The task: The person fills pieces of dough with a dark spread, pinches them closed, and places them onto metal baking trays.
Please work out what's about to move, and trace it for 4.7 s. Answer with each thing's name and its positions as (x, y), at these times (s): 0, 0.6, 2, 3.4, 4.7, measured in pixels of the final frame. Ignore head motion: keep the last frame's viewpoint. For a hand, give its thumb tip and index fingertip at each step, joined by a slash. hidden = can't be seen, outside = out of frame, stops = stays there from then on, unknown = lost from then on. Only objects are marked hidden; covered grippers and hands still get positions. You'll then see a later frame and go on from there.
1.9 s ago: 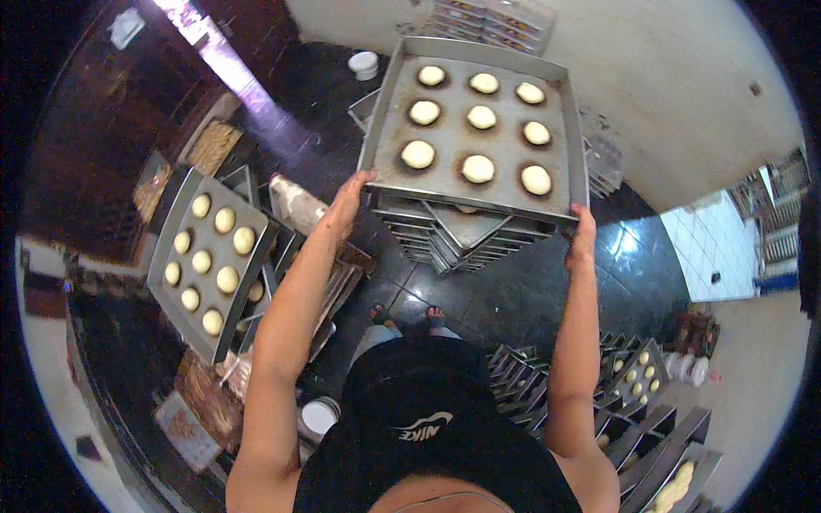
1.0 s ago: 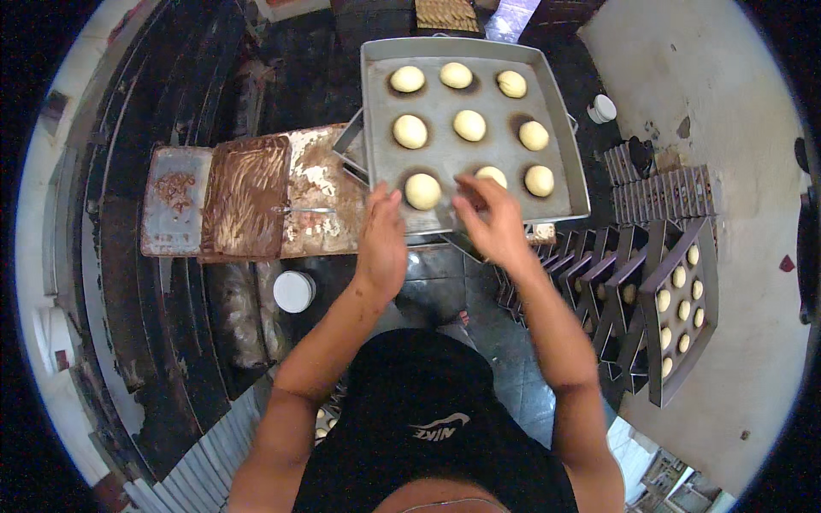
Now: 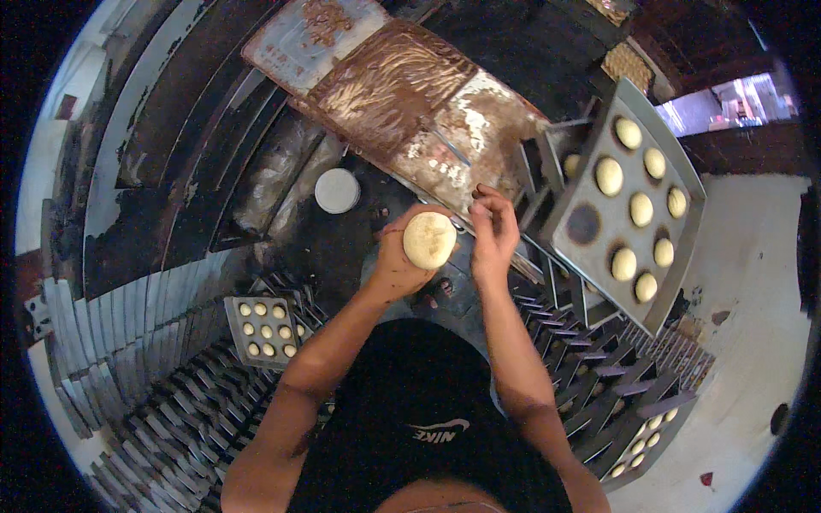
pale dough ball: (430, 240) (317, 146) (325, 105) (450, 359) (604, 448)
chocolate-coated metal spoon: (449, 145) (406, 73) (405, 123) (457, 140) (457, 140)
left hand: (460, 253)/(448, 218) (334, 147)/(325, 122) (345, 104)/(340, 84) (487, 382)/(518, 356) (606, 464)/(663, 416)
right hand: (469, 210)/(477, 200) (421, 84)/(413, 71) (418, 136)/(415, 125) (441, 380)/(464, 383) (624, 450)/(626, 440)

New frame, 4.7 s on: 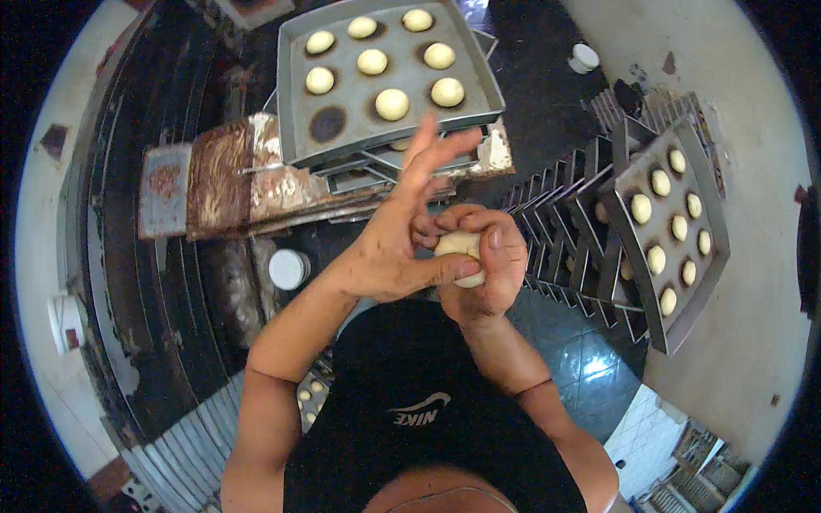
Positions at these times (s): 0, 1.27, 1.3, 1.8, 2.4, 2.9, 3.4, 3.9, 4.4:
pale dough ball: (462, 258) (326, 124) stops
pale dough ball: (319, 81) (305, 92) (300, 103) (272, 229) (228, 255) (190, 247) (188, 249) (180, 224) (193, 203)
chocolate-coated metal spoon: (264, 169) (264, 169) (264, 169) (264, 169) (267, 170) (221, 189) (205, 212) (243, 190) (267, 185)
left hand: (475, 273)/(466, 142) (271, 107)/(270, 105) (273, 102)/(273, 103) (308, 230)/(296, 210) (239, 251)/(228, 242) (199, 242)/(190, 237) (196, 239)/(189, 239) (189, 219)/(182, 213) (208, 201)/(199, 188)
right hand: (495, 235)/(466, 221) (308, 99)/(318, 84) (302, 105)/(312, 88) (269, 230)/(272, 217) (276, 169)/(275, 164) (235, 189)/(224, 187) (210, 208)/(211, 208) (248, 188)/(244, 184) (195, 204)/(197, 197)

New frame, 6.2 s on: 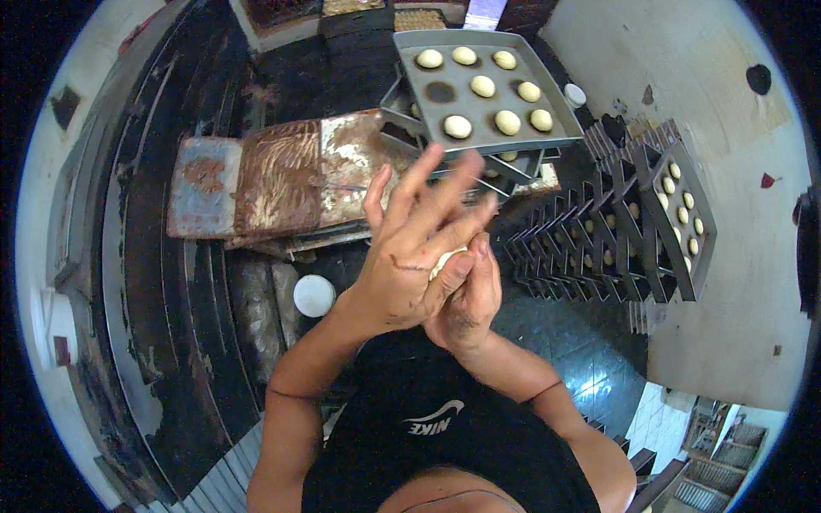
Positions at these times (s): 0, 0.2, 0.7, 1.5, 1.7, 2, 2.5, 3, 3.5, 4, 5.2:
pale dough ball: (448, 263) (559, 238) (584, 200) (463, 102) (442, 89) stops
pale dough ball: (430, 58) (430, 58) (430, 58) (430, 58) (430, 58) (433, 96) (385, 206) (283, 266) (252, 253) (234, 229) (409, 166)
chocolate-coated metal spoon: (344, 189) (344, 189) (344, 189) (344, 189) (344, 189) (344, 189) (344, 189) (329, 186) (277, 193) (241, 196) hidden
left hand: (487, 274)/(479, 201) (553, 268)/(547, 216) (601, 181)/(575, 146) (383, 106)/(379, 106) (391, 86)/(386, 84) (417, 75)/(411, 80) (414, 195)/(388, 186) (295, 260)/(281, 249) (260, 254)/(248, 238) (247, 215)/(233, 214) (434, 182)/(425, 145)
right hand: (488, 236)/(447, 203) (590, 228)/(579, 202) (608, 184)/(589, 177) (416, 100)/(419, 81) (433, 45)/(440, 41) (436, 83)/(439, 82) (392, 162)/(399, 144) (337, 187)/(331, 184) (290, 187)/(278, 184) (244, 189)/(238, 189) (417, 179)/(425, 156)

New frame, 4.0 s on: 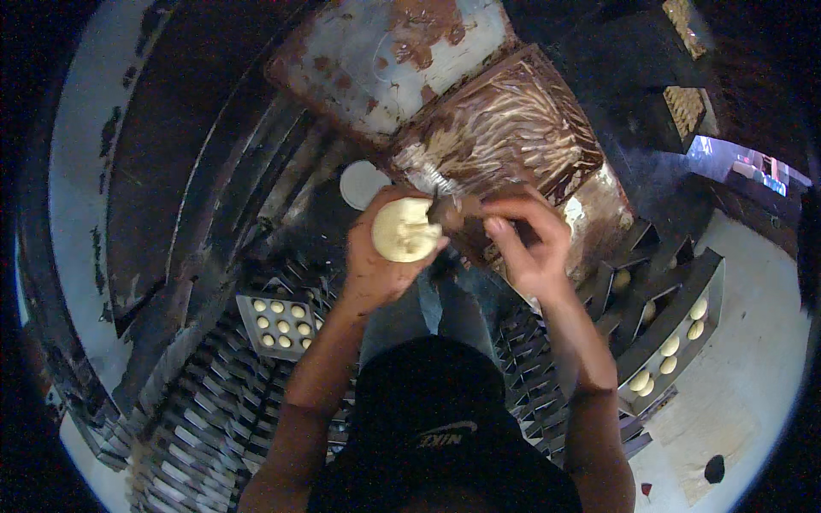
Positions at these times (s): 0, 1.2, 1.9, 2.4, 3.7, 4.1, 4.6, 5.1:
pale dough ball: (405, 230) (570, 465) (495, 511) outside (680, 345) (695, 291) stops
chocolate-coated metal spoon: (472, 212) hidden (538, 256) stops
left hand: (447, 242)/(425, 199) (574, 464)/(602, 455) outside/(516, 512) outside (660, 369)/(675, 352) (655, 382)/(666, 369) (710, 300)/(695, 271) (682, 372)/(691, 342)
right hand: (490, 220)/(484, 206) (571, 480)/(589, 480) outside/(535, 499) outside (692, 338)/(685, 329) (698, 292)/(703, 268) (692, 287)/(695, 268) (690, 319)/(696, 318)

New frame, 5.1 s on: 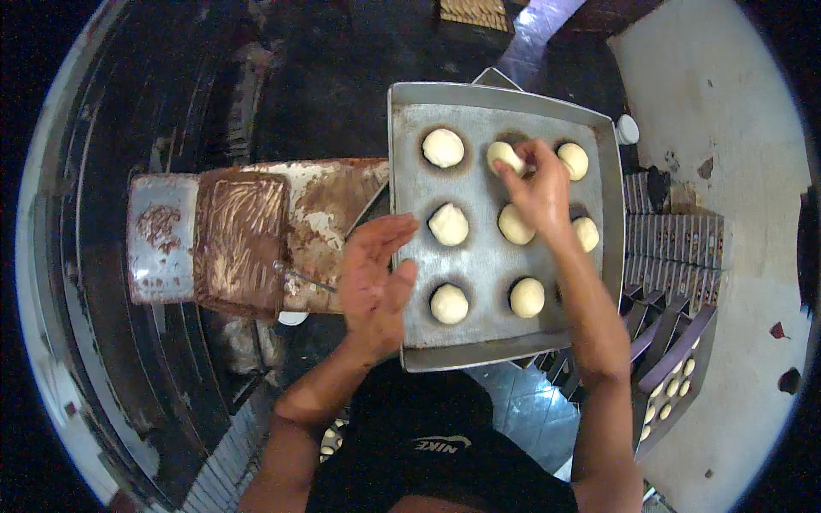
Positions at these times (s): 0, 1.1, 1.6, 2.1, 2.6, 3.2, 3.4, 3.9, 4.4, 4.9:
pale dough ball: (504, 158) (241, 365) (206, 347) (194, 330) (194, 322) (296, 397) (337, 444) (341, 503) outside (552, 497)
chocolate-coated metal spoon: (312, 282) (302, 266) (237, 246) (200, 286) (304, 268) stops
left hand: (410, 269)/(394, 219) (250, 369)/(235, 349) (215, 345)/(201, 328) (204, 324)/(185, 313) (207, 324)/(190, 306) (312, 390)/(296, 367) (365, 434)/(349, 406) (357, 507)/(358, 497) outside (541, 505)/(546, 503)
right hand: (501, 166)/(520, 154) (311, 275)/(308, 268) (259, 250)/(247, 241) (210, 287)/(208, 283) (317, 271)/(312, 266) (301, 406)/(299, 405) (345, 445)/(342, 451) outside outside (569, 490)/(563, 483)

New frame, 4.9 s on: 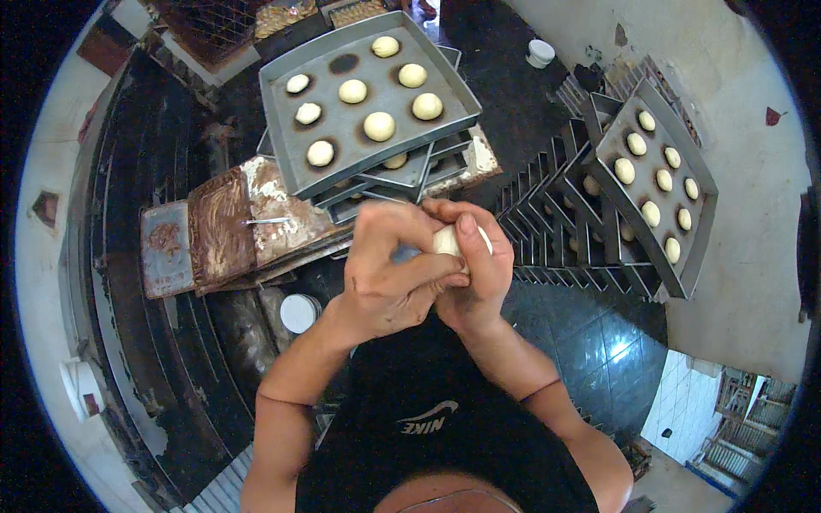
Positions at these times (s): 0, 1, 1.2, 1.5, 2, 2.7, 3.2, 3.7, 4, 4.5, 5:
pale dough ball: (453, 244) (342, 74) (334, 63) stops
pale dough ball: (385, 46) (385, 46) (385, 46) (383, 75) (380, 149) (282, 305) (217, 317) (218, 314) (212, 313) (194, 284) (200, 284)
chocolate-coated metal spoon: (267, 221) (267, 221) (267, 221) (267, 221) (267, 221) (267, 221) (225, 202) (218, 201) (219, 203) (174, 247) (270, 221)
left hand: (461, 280)/(453, 262) (302, 126)/(295, 109) (303, 129)/(297, 115) (299, 129)/(295, 119) (345, 111)/(349, 125) (271, 298)/(256, 285) (209, 306)/(201, 302) (212, 302)/(203, 297) (206, 299)/(198, 296) (185, 271)/(173, 267) (193, 272)/(184, 266)
right hand: (467, 219)/(444, 207) (332, 81)/(322, 64) (332, 71)/(325, 58) (348, 44)/(348, 41) (360, 122)/(365, 127) (287, 233)/(283, 221) (232, 203)/(225, 198) (225, 203)/(218, 198) (228, 206)/(223, 202) (176, 245)/(174, 243) (270, 223)/(267, 221)

